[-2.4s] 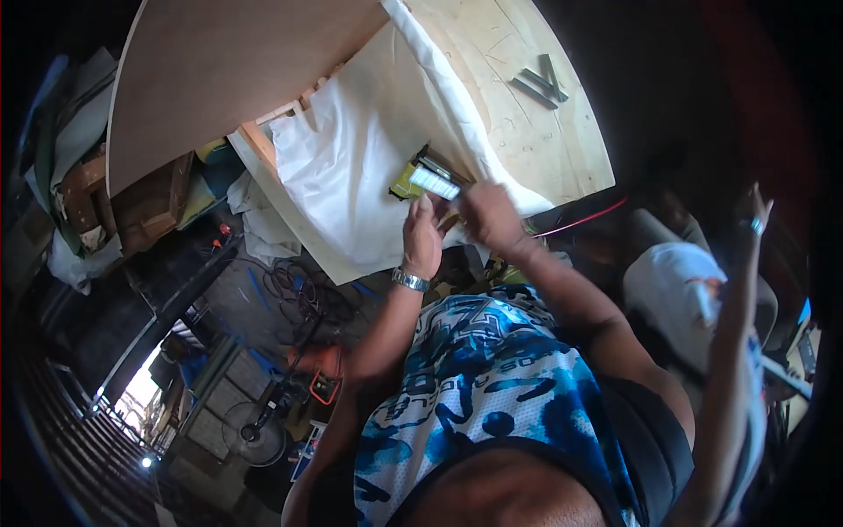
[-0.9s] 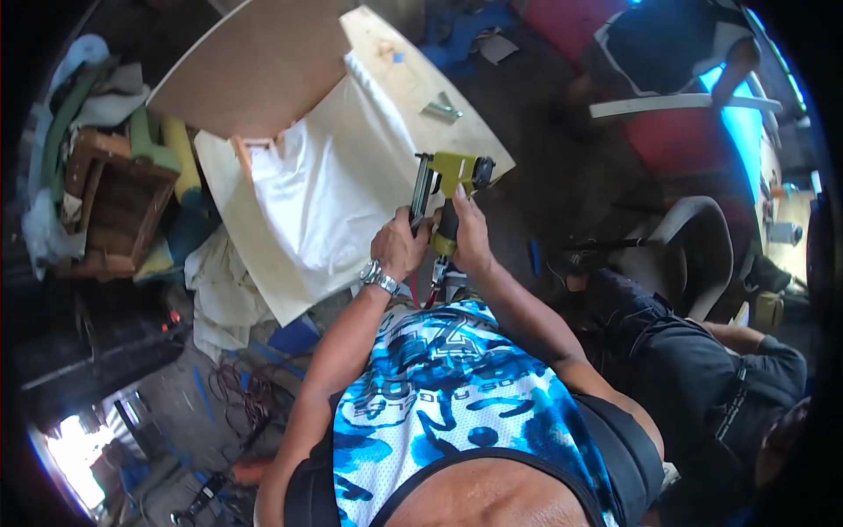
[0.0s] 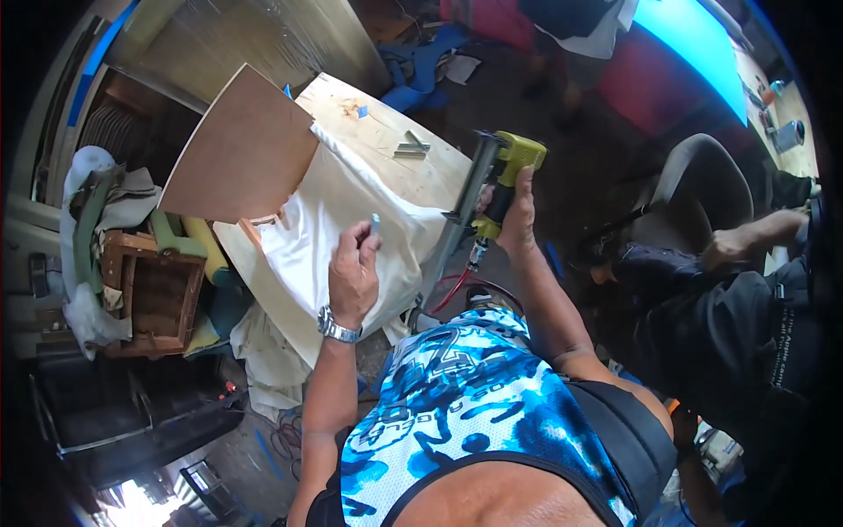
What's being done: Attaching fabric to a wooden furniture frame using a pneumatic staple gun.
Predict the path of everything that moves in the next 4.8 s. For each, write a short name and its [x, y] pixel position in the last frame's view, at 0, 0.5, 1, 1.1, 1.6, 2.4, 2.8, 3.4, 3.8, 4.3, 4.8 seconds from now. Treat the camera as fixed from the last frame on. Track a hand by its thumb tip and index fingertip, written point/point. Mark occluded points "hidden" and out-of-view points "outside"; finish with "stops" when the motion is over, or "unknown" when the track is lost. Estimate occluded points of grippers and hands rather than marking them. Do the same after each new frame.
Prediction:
yellow-green pneumatic staple gun: [498, 178] [460, 189] [448, 191] [450, 189] [470, 157] [410, 220] [354, 212] [354, 220] [329, 191] [319, 187] [323, 172]
strip of metal staples: [375, 223] [379, 204] [409, 201] [407, 202] hidden hidden hidden hidden hidden hidden hidden
white fabric sheet: [345, 231] [345, 231] [345, 231] [345, 231] [345, 231] [345, 231] [345, 231] [366, 236] [365, 233] [369, 240] [375, 244]
red air hose: [450, 290] [448, 299] [446, 309] [443, 309] [440, 282] [469, 314] [429, 302] hidden hidden hidden hidden
left hand: [370, 241]/[366, 227] [361, 194]/[342, 156] [392, 192]/[387, 168] [390, 194]/[387, 171] [399, 271]/[388, 245] [417, 253]/[424, 243] [369, 240]/[379, 237] [338, 169]/[332, 169] [328, 168]/[329, 173] [342, 169]/[341, 171] [345, 176]/[340, 175]
right hand: [531, 169]/[488, 180] [486, 162]/[441, 176] [477, 172]/[437, 189] [478, 172]/[437, 189] [501, 139]/[463, 151] [395, 254]/[395, 232] [361, 229]/[371, 238] [354, 243]/[372, 246] [329, 211]/[348, 211] [316, 202]/[335, 181] [317, 184]/[336, 168]

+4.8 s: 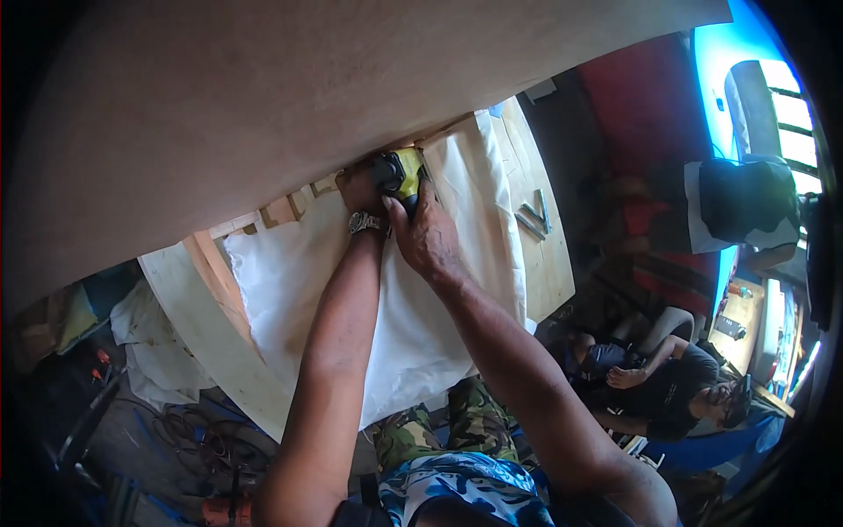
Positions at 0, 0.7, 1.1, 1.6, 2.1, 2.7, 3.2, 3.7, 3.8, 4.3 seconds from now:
yellow-green pneumatic staple gun: [400, 178] [395, 167] [435, 229] [420, 180] [429, 191] [468, 328] [469, 314] [469, 299] [462, 290] [298, 236]
white fabric sheet: [395, 290] [391, 290] [389, 287] [389, 289] [391, 284] [384, 285] [363, 284] [372, 290] [373, 291] [373, 300]
red air hose: hidden hidden [455, 358] [442, 342] [452, 352] [497, 376] [529, 393] [520, 389] [518, 388] [401, 393]
left hand: [391, 170]/[380, 162] [386, 173]/[372, 163] [386, 164]/[380, 161] [374, 166]/[369, 160] [377, 171]/[365, 164] [254, 252]/[241, 236] [180, 252]/[175, 267] [201, 302]/[205, 319] [196, 290]/[198, 299] [186, 258]/[190, 262]
right hand: [389, 202]/[422, 182] [386, 190]/[419, 181] [427, 241]/[430, 242] [428, 168]/[417, 198] [434, 190]/[431, 217] [474, 341]/[467, 353] [478, 331]/[474, 333] [478, 312]/[472, 320] [473, 302]/[467, 312] [311, 221]/[303, 259]

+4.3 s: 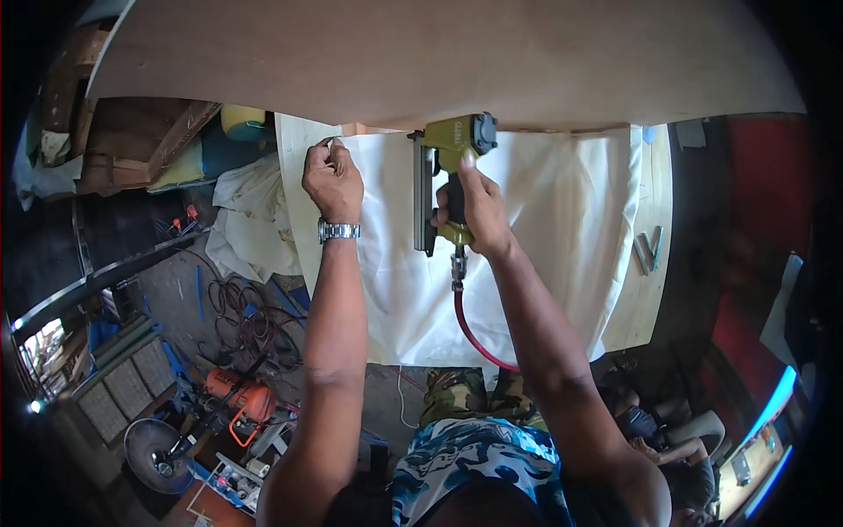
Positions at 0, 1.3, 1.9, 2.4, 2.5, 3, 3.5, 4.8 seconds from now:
yellow-green pneumatic staple gun: [449, 165] [541, 160] [561, 244] [566, 241] [571, 236] [536, 179] [507, 162] [483, 170]
white fabric sheet: [481, 257] [482, 244] [497, 251] [501, 249] [504, 247] [498, 246] [500, 251] [528, 247]
red air hose: [472, 339] [527, 315] [523, 358] [547, 356] [553, 352] [529, 330] [497, 323] [486, 330]
left hand: [335, 144]/[337, 149] [331, 153]/[330, 155] [482, 158]/[473, 140] [451, 172]/[440, 167] [445, 161]/[436, 158] [446, 142]/[440, 133] [439, 138]/[436, 134] [421, 139]/[419, 141]
right hand: [466, 156]/[444, 186] [546, 152]/[538, 180] [578, 242]/[553, 267] [577, 250]/[558, 266] [580, 246]/[560, 260] [546, 181]/[534, 203] [514, 150]/[502, 174] [488, 163]/[475, 184]

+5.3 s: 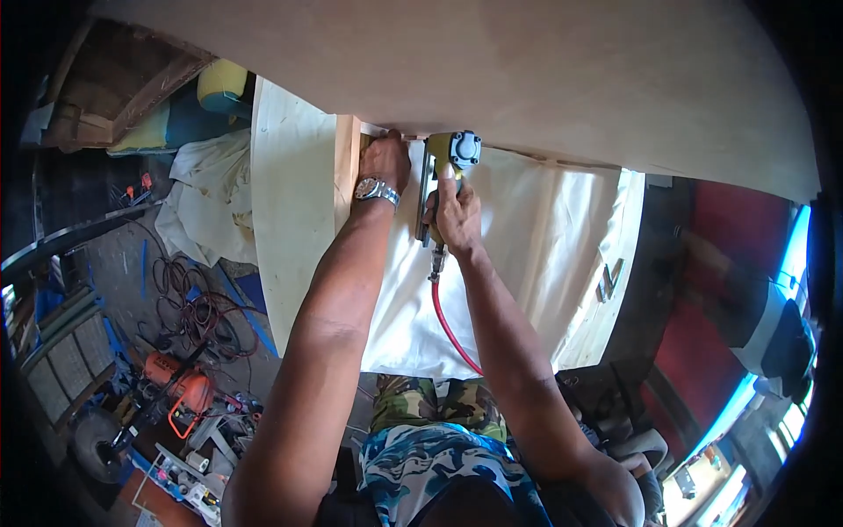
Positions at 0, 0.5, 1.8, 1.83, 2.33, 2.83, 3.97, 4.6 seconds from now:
yellow-green pneumatic staple gun: [445, 171] [437, 158] [487, 223] [486, 221] [437, 175] [429, 174] [419, 171] [409, 171]
white fabric sheet: [490, 263] [494, 261] [458, 262] [455, 262] [462, 256] stops
red air hose: [447, 332] [443, 334] [469, 370] [467, 369] [430, 335] [414, 334] [411, 326] [405, 326]
left hand: [401, 143]/[395, 144] [404, 143]/[394, 144] [401, 164]/[389, 160] [403, 164]/[389, 158] [371, 140]/[361, 133] [364, 135]/[366, 127] [358, 132]/[362, 130] [352, 128]/[339, 125]
right hand: [445, 168]/[435, 193] [423, 167]/[436, 181] [494, 218]/[471, 242] [498, 219]/[473, 243] [452, 171]/[421, 192] [454, 171]/[416, 181] [437, 165]/[405, 184] [426, 168]/[394, 189]

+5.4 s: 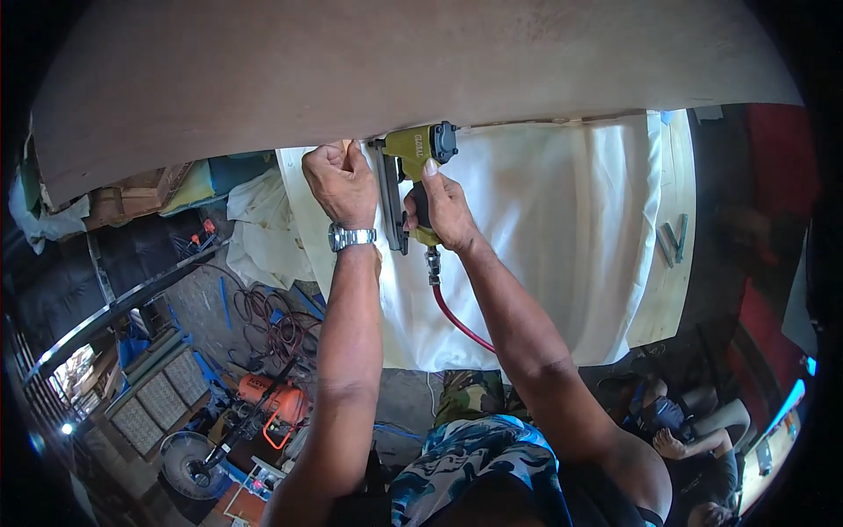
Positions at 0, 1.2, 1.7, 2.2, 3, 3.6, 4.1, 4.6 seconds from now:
yellow-green pneumatic staple gun: [414, 166] [424, 168] [588, 389] [657, 336] [659, 299] stops
white fabric sheet: [511, 244] [512, 243] [500, 244] [488, 233] [500, 241] [525, 253] stops
red air hose: [454, 323] [464, 332] hidden hidden hidden [643, 346] stops
left hand: [357, 145]/[337, 153] [305, 163]/[304, 158] [365, 163]/[345, 159] [500, 392]/[496, 383] [431, 340]/[413, 328] [430, 367]/[414, 361] [471, 331]/[466, 327] [509, 346]/[507, 336]
right hand: [430, 159]/[406, 186] [451, 155]/[413, 185] [610, 401]/[582, 406] [638, 356]/[664, 328] [614, 319]/[619, 299] [595, 387]/[599, 386] [550, 417]/[550, 411] [563, 432]/[558, 428]

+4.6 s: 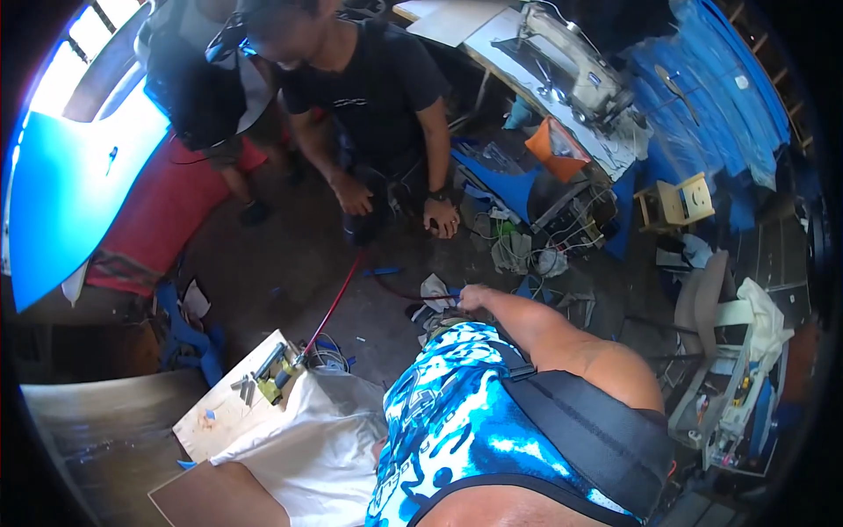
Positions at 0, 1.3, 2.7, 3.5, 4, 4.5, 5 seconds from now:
dark scissors: hidden [553, 78] hidden hidden hidden [351, 290] [328, 335]
left hand: [374, 444]/[373, 443] [473, 369]/[476, 371] [413, 447]/[415, 450] [373, 398]/[379, 401] [361, 362]/[359, 364] [314, 344]/[321, 343] [311, 407]/[304, 384]
right hand: [459, 308]/[466, 306] [482, 238]/[480, 237] [396, 247]/[401, 247] [346, 145]/[344, 150] [344, 142]/[344, 151] [294, 336]/[310, 335] [321, 363]/[321, 363]

